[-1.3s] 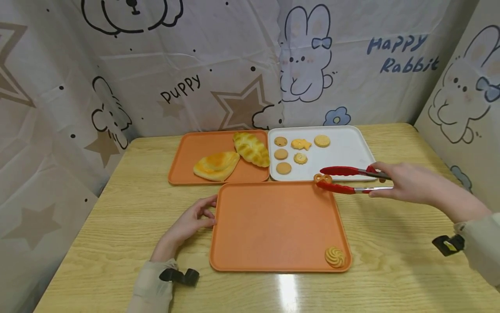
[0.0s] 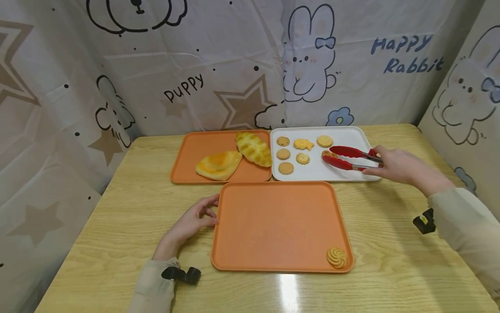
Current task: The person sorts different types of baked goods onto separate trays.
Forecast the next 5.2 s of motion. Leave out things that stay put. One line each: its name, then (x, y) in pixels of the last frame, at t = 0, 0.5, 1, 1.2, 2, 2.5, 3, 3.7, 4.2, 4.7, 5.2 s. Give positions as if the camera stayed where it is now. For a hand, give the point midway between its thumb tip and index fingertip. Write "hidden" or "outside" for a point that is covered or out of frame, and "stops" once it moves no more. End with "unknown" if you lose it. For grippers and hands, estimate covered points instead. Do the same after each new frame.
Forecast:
red kitchen tongs: (359, 161) (358, 161) (366, 168) (370, 173) (381, 205) (378, 228) (379, 242) (381, 241) (376, 228) (372, 223) (369, 210)
swirl butter cookie: (337, 257) (337, 257) (337, 257) (337, 257) (337, 257) (337, 257) (337, 257) (335, 245) (331, 228) (326, 222) (326, 207)
right hand: (361, 163) (362, 163) (370, 171) (375, 176) (383, 206) (381, 228) (380, 240) (382, 242) (377, 230) (373, 222) (372, 210)

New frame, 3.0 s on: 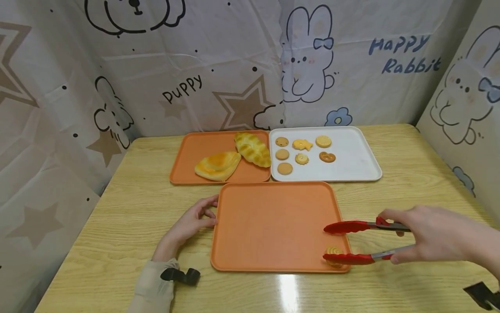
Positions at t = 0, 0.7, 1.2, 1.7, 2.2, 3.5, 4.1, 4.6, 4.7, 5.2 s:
red kitchen tongs: (378, 242) (380, 241) (374, 228) (371, 223) (368, 210) (365, 175) (364, 174) (375, 176) (379, 182) (390, 211)
swirl butter cookie: (334, 256) (334, 245) (330, 228) (325, 222) (325, 207) (332, 167) (331, 169) stops
right hand: (379, 240) (381, 241) (375, 230) (372, 222) (371, 210) (370, 178) (369, 177) (382, 184) (386, 188) (397, 217)

